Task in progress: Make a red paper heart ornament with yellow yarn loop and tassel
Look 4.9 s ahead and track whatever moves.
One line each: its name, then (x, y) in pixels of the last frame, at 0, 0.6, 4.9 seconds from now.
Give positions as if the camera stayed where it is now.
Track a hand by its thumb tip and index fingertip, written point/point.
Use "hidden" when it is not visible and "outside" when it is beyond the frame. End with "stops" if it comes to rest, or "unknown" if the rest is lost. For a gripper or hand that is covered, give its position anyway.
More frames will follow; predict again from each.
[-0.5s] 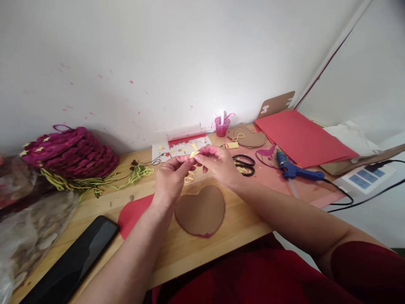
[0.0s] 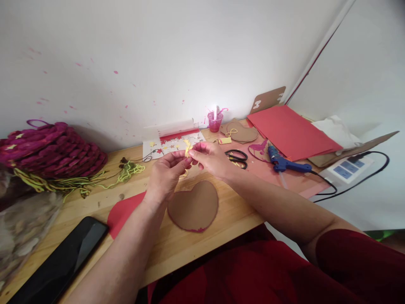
small yellow paper cutouts: (188, 149) (196, 143) (231, 161)
left hand: (195, 158)/(190, 154) (202, 169)/(196, 176) (197, 178)/(198, 180)
right hand: (184, 152)/(190, 155) (193, 145)/(196, 148) (240, 149)/(234, 153)

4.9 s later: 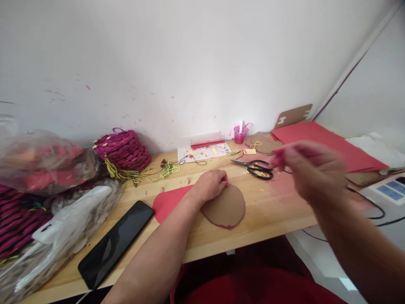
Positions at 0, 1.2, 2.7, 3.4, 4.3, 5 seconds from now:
right hand: (271, 154)/(265, 158) (244, 179)/(247, 186) (248, 180)/(247, 180) (270, 169)/(267, 164) (263, 165)/(262, 161) (269, 169)/(268, 165)

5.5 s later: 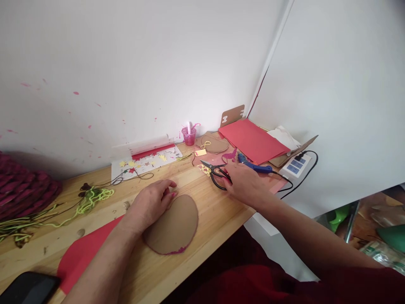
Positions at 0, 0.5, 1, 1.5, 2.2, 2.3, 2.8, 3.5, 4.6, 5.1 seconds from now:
black-handled scissors: (215, 173) (218, 177) (217, 183) (222, 181) (227, 181) (221, 188) (217, 179) (223, 182) (213, 187) (205, 172)
left hand: (172, 192)/(175, 188) (173, 192)/(175, 188) (173, 192)/(175, 188) (174, 192)/(175, 188) (174, 192)/(175, 187) (173, 192)/(175, 187) (174, 192)/(175, 187) (173, 192)/(175, 187) (174, 192)/(175, 187) (168, 182)/(168, 185)
right hand: (223, 177)/(224, 176) (224, 183)/(226, 182) (224, 189)/(225, 187) (230, 184)/(227, 184) (235, 187)/(232, 183) (231, 189)/(227, 184) (225, 183)/(223, 181) (230, 187)/(231, 187) (220, 193)/(221, 193) (212, 174)/(212, 174)

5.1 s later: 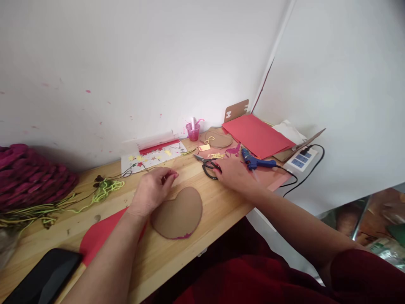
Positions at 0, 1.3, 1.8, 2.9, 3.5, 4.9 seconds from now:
black-handled scissors: (208, 165) (211, 157) stops
short yellow yarn piece: hidden (165, 185) (171, 185) (171, 172) stops
pink-edged cardboard heart: (178, 214) (173, 206) (182, 199) stops
left hand: (174, 175)/(173, 178) (148, 166)/(148, 165) (165, 184)/(165, 186) (171, 169)/(169, 172) (173, 171)/(170, 166) (174, 164)/(171, 163)
right hand: (215, 168)/(215, 168) (183, 235)/(162, 203) (173, 183)/(177, 180) (173, 171)/(173, 170) (175, 168)/(176, 170) (171, 168)/(173, 170)

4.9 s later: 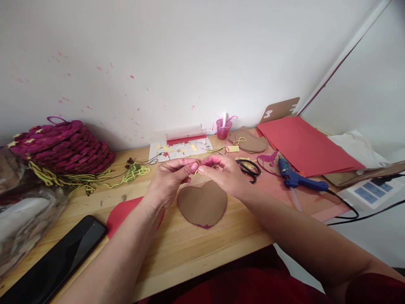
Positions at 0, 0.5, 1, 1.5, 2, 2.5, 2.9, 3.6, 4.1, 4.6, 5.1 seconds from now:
short yellow yarn piece: (198, 170) (196, 181) (194, 178) (199, 166) (198, 164) (199, 166) hidden hidden (189, 166) (191, 164) (194, 166)
left hand: (202, 166)/(198, 163) (200, 171)/(198, 167) (199, 169)/(195, 169) (205, 171)/(200, 164) (205, 170)/(199, 170) (206, 171)/(201, 171) (205, 172)/(203, 176) (199, 166)/(195, 176) (197, 165)/(191, 168) (205, 168)/(196, 176) (202, 171)/(197, 172)
right hand: (197, 168)/(198, 170) (195, 174)/(197, 176) (194, 175)/(196, 174) (197, 168)/(202, 166) (199, 165)/(198, 164) (200, 162)/(201, 163) (204, 162)/(201, 165) (202, 171)/(195, 178) (199, 167)/(198, 167) (193, 176)/(196, 179) (193, 176)/(197, 178)

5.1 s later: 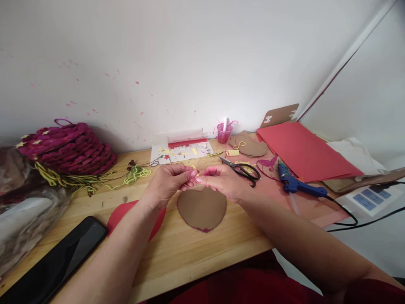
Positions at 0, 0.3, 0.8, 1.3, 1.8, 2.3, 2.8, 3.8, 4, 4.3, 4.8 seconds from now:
blue hot glue gun: (295, 183) (295, 183) (295, 183) (295, 183) (295, 183) (295, 183) (293, 181) (267, 199) (247, 199) (236, 195) (231, 188)
short yellow yarn piece: (194, 170) (194, 170) (192, 171) (196, 172) (197, 171) (191, 169) (195, 173) (198, 179) (200, 180) (201, 184) (201, 185)
left hand: (202, 175)/(197, 176) (204, 179)/(197, 177) (206, 179)/(198, 178) (202, 178)/(197, 173) (202, 178)/(196, 176) (202, 177)/(193, 177) (204, 181)/(196, 180) (206, 183)/(200, 186) stops
right hand: (194, 179)/(197, 181) (194, 181)/(197, 182) (192, 185)/(197, 184) (195, 182)/(196, 186) (195, 186)/(200, 187) (191, 186)/(199, 189) (307, 193)/(300, 180) (261, 219)/(258, 217) (241, 215)/(248, 220) (232, 208)/(240, 215) (226, 198)/(232, 205)

